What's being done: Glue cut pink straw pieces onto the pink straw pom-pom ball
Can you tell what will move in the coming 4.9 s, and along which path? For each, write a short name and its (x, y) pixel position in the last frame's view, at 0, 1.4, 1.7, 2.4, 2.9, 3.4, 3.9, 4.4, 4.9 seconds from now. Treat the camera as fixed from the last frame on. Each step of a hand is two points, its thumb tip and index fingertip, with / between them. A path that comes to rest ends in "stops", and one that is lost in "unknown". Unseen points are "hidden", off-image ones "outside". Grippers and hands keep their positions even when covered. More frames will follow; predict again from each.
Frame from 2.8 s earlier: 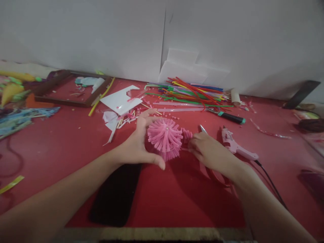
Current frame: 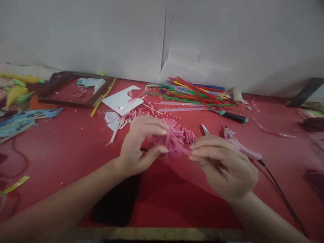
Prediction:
pink straw pom-pom ball: (168, 137) (169, 138) (169, 138) (169, 138) (169, 138) (169, 138) (176, 152) (176, 154) (178, 152)
cut pink straw piece: (184, 151) (177, 140) (177, 140) (177, 140) (177, 140) (177, 140) hidden hidden hidden
left hand: (171, 150)/(167, 135) (178, 155)/(171, 125) (178, 157)/(172, 124) (178, 155)/(173, 126) (179, 156)/(173, 126) (178, 156)/(172, 125) (181, 172)/(180, 136) (177, 176)/(171, 136) (175, 168)/(175, 136)
right hand: (193, 155)/(188, 157) (180, 149)/(177, 152) (179, 152)/(176, 152) (180, 150)/(176, 152) (182, 148)/(176, 153) (182, 148)/(176, 151) (187, 146)/(185, 134) (179, 146)/(176, 141) (246, 117)/(226, 102)

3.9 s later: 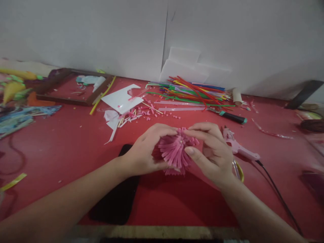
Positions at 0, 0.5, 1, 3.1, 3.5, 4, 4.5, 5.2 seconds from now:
pink straw pom-pom ball: (176, 151) (176, 153) (178, 151) (178, 148) (174, 145) (175, 146) (173, 144) (169, 139)
pink hot glue gun: (236, 145) (236, 145) hidden hidden (235, 176) (225, 175) stops
left hand: (180, 171)/(181, 136) (176, 175)/(171, 135) (175, 167)/(175, 135) (175, 173)/(176, 128) (174, 163)/(170, 127) (174, 162)/(173, 129) (174, 161)/(172, 129) (173, 155)/(164, 123)
right hand: (187, 146)/(185, 133) (179, 146)/(176, 141) (247, 117)/(227, 103) unknown

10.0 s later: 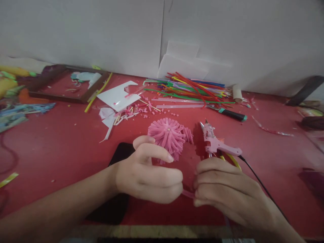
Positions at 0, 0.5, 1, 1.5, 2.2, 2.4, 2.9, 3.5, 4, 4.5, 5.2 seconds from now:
pink straw pom-pom ball: (166, 137) (166, 137) (166, 137) (168, 138) (169, 138) (169, 138) (167, 137) (172, 148) (172, 149) (174, 150) (175, 146)
cut pink straw piece: (188, 194) (188, 185) (183, 140) (177, 140) (179, 141) (178, 141) (176, 138) hidden hidden hidden hidden
left hand: (173, 176)/(171, 190) (174, 178)/(174, 179) (178, 164)/(162, 114) (174, 152)/(172, 128) (174, 151)/(174, 138) (175, 151)/(174, 137) (173, 152)/(170, 126) (174, 162)/(169, 124) (173, 159)/(171, 131) (175, 159)/(179, 143) (162, 156)/(176, 148)
right hand: (205, 202)/(197, 206) (205, 186)/(198, 185) (193, 149)/(192, 150) (186, 150)/(183, 152) (186, 151)/(183, 155) (185, 151)/(182, 154) (183, 149)/(181, 152) (187, 145)/(183, 133) (177, 144)/(175, 134) (182, 147)/(181, 148) (223, 146)/(219, 132)

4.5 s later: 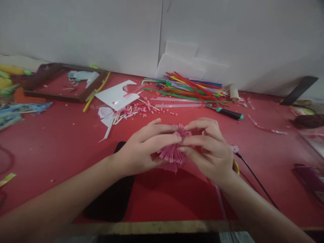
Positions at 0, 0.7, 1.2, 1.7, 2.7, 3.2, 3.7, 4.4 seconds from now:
pink straw pom-pom ball: (173, 148) (175, 144) (174, 144) (170, 143) (169, 143) stops
pink hot glue gun: (208, 129) (208, 129) (243, 123) (237, 133) (217, 162) (219, 163) (221, 164) (225, 165)
left hand: (174, 157)/(179, 141) (162, 154)/(176, 146) (166, 158)/(177, 146) (169, 156)/(169, 127) (168, 155)/(171, 125) (166, 154)/(169, 126) (164, 153)/(169, 127) (163, 153)/(169, 127)
right hand: (182, 144)/(180, 145) (221, 144)/(217, 130) (229, 132)/(228, 136) unknown

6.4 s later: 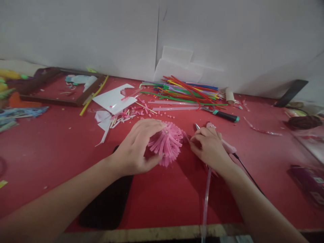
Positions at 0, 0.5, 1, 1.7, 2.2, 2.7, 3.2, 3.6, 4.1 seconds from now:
cut pink straw piece: (188, 138) (182, 178) (178, 176) (178, 175) (179, 175) (177, 146) stops
left hand: (161, 150)/(169, 127) (171, 168)/(174, 165) (170, 166)/(172, 174) (167, 162)/(169, 172) (161, 160)/(168, 168) (173, 162)/(167, 126) (171, 154)/(172, 141) stops
right hand: (191, 142)/(192, 144) (191, 182)/(193, 186) (180, 179)/(181, 176) (191, 175)/(182, 178) (195, 174)/(187, 179) (186, 157)/(183, 158) (185, 158)/(178, 160) (183, 158)/(178, 161) (185, 157)/(176, 158)

